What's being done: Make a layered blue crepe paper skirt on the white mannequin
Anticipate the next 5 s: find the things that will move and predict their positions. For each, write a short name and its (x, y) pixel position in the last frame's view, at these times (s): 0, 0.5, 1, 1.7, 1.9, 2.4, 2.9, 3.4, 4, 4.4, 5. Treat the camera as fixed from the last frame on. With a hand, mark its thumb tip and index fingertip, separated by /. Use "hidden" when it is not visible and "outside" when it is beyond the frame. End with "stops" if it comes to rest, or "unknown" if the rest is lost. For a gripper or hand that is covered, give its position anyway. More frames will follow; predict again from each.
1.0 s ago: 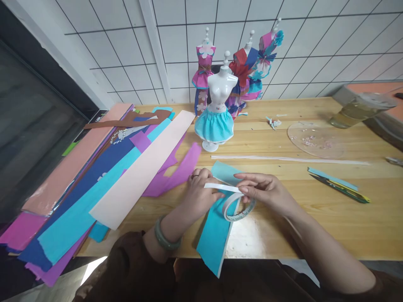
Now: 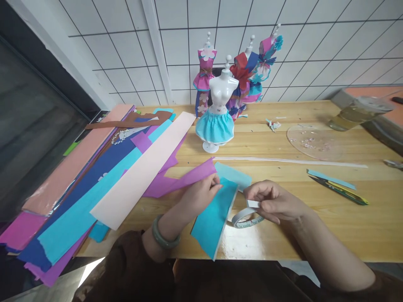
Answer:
bright blue crepe paper strip: (214, 216) (207, 210) stops
left hand: (221, 186)/(220, 186) (224, 183)/(222, 170) (224, 179)/(225, 179) (223, 178)/(225, 181) (223, 177)/(225, 181) (224, 177)/(227, 179) (223, 177)/(226, 177) stops
right hand: (262, 208)/(247, 206) (239, 190)/(241, 192) (235, 188)/(236, 193) (234, 186)/(236, 191) stops

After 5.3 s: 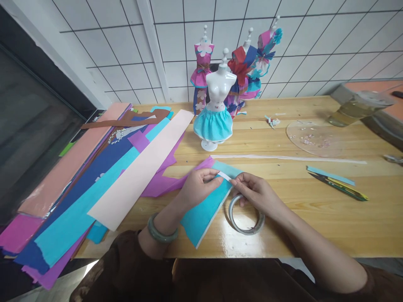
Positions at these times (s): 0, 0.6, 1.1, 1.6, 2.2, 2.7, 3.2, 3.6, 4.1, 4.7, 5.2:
bright blue crepe paper strip: (205, 208) (203, 208) (200, 205) (199, 204) (196, 201) (196, 205) (196, 208) (196, 207) (196, 207) (185, 200) (185, 201)
roll of double-sided tape: (246, 214) (244, 213) (241, 215) (239, 218) (237, 216) (237, 214) (238, 214) (239, 215) (238, 215) (242, 208) (243, 209)
left hand: (225, 179)/(226, 176) (222, 173)/(221, 179) (220, 172)/(218, 179) (218, 173)/(218, 178) (212, 170)/(210, 177) (213, 170)/(212, 177) (222, 190)/(220, 183) (221, 188)/(218, 180) (223, 181)/(222, 181) (231, 197)/(231, 200) (233, 200)/(236, 199)
right hand: (232, 182)/(235, 189) (231, 183)/(234, 189) (230, 186)/(228, 177) (228, 188)/(226, 194) (229, 190)/(227, 196) (230, 187)/(231, 195) (230, 187)/(232, 196) (229, 189)/(232, 197) (228, 189)/(232, 196) (233, 184)/(233, 185) (234, 183)/(235, 184)

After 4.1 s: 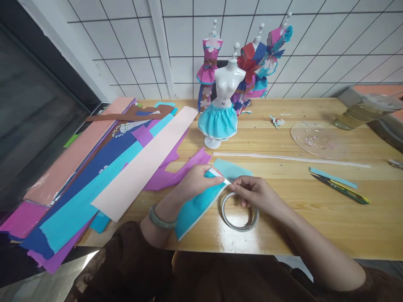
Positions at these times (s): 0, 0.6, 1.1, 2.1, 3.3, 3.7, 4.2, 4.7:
bright blue crepe paper strip: (198, 202) (187, 195) (187, 195) (199, 206) (200, 204) (197, 203) (195, 202) (193, 200)
roll of double-sided tape: (239, 211) (243, 206) (244, 206) (253, 221) (254, 218) (255, 219) (250, 222) (250, 223)
left hand: (225, 178)/(224, 178) (234, 193)/(233, 196) (236, 196)/(238, 196) (227, 176)/(220, 186) (219, 172)/(217, 179) (218, 170)/(215, 179) stops
right hand: (230, 186)/(233, 193) (235, 181)/(236, 182) (237, 180)/(237, 182) (233, 186)/(230, 196) (233, 186)/(234, 198) (231, 193)/(223, 189) (229, 196)/(227, 193) (229, 198)/(229, 197)

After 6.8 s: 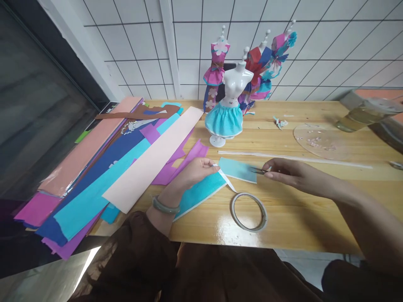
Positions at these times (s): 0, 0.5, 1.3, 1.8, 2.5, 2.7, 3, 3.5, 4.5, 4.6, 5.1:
roll of double-sided tape: (249, 211) (249, 211) (249, 211) (249, 211) (249, 211) (249, 211) (249, 211) (249, 211) (307, 172) (302, 162) (268, 139)
yellow and black thread snips: (261, 171) (235, 177) (230, 178) (230, 178) (230, 178) (230, 178) (230, 178) (231, 178) (322, 164) (318, 155) (279, 135)
left hand: (222, 168)/(219, 172) (223, 167)/(219, 171) (222, 167)/(220, 171) (222, 167)/(219, 171) (222, 167)/(219, 171) (221, 166)/(218, 171) (220, 165)/(216, 171) (218, 163)/(214, 167) (216, 158)/(213, 162) (216, 158)/(214, 162) (219, 162)/(216, 162)
right hand: (267, 176)/(264, 175) (242, 179)/(243, 180) (234, 182)/(238, 184) (235, 182)/(238, 185) (235, 182)/(237, 185) (234, 181)/(236, 184) (234, 181)/(239, 184) (237, 181)/(240, 183) (315, 171)/(316, 167) (311, 160)/(313, 157) (277, 139)/(281, 136)

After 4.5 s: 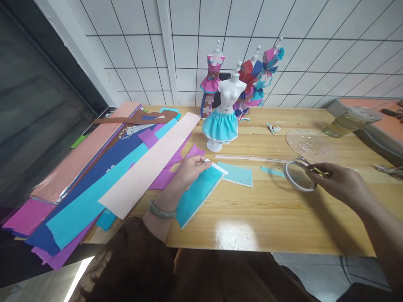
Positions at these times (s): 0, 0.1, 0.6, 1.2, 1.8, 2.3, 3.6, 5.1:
bright blue crepe paper strip: (198, 195) (199, 195) (200, 196) (200, 197) (205, 202) (218, 210) (209, 209) (213, 210)
roll of double-sided tape: (300, 175) (295, 165) (263, 144) stops
yellow and black thread snips: (313, 168) (309, 159) (273, 140) (278, 145) stops
left hand: (214, 162)/(210, 166) (214, 162)/(211, 166) (216, 166)/(214, 166) (216, 166)/(215, 168) (222, 170)/(216, 170) (222, 174)/(218, 173) (218, 176)/(223, 162) (220, 175)/(223, 177)
right hand: (307, 174)/(308, 171) (303, 164)/(305, 161) (271, 144)/(275, 141) (241, 160)/(238, 158) (227, 174)/(223, 169) (229, 175)/(225, 165) (223, 176)/(220, 179) (222, 174)/(221, 179)

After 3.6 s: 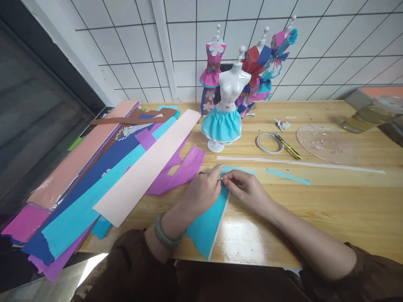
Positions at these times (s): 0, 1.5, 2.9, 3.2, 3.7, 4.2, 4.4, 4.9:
bright blue crepe paper strip: (209, 218) (214, 219) (215, 221) (211, 218) (211, 217) (213, 218) (217, 212) (214, 208)
white tape backing strip: (221, 179) (222, 179) (223, 178) (223, 179) (223, 178) (223, 179) (227, 175) (241, 177)
left hand: (219, 181)/(225, 166) (221, 179)/(224, 182) (221, 180)/(224, 183) (221, 179)/(224, 180) (220, 178)/(222, 178) (220, 178)/(221, 180) (218, 172)/(217, 175) (217, 168)/(214, 172)
right hand: (225, 181)/(222, 184) (224, 180)/(223, 184) (225, 181)/(224, 184) (225, 182)/(224, 185) (226, 182)/(227, 186) (227, 181)/(228, 187) (232, 179)/(234, 183) (252, 182)/(253, 187)

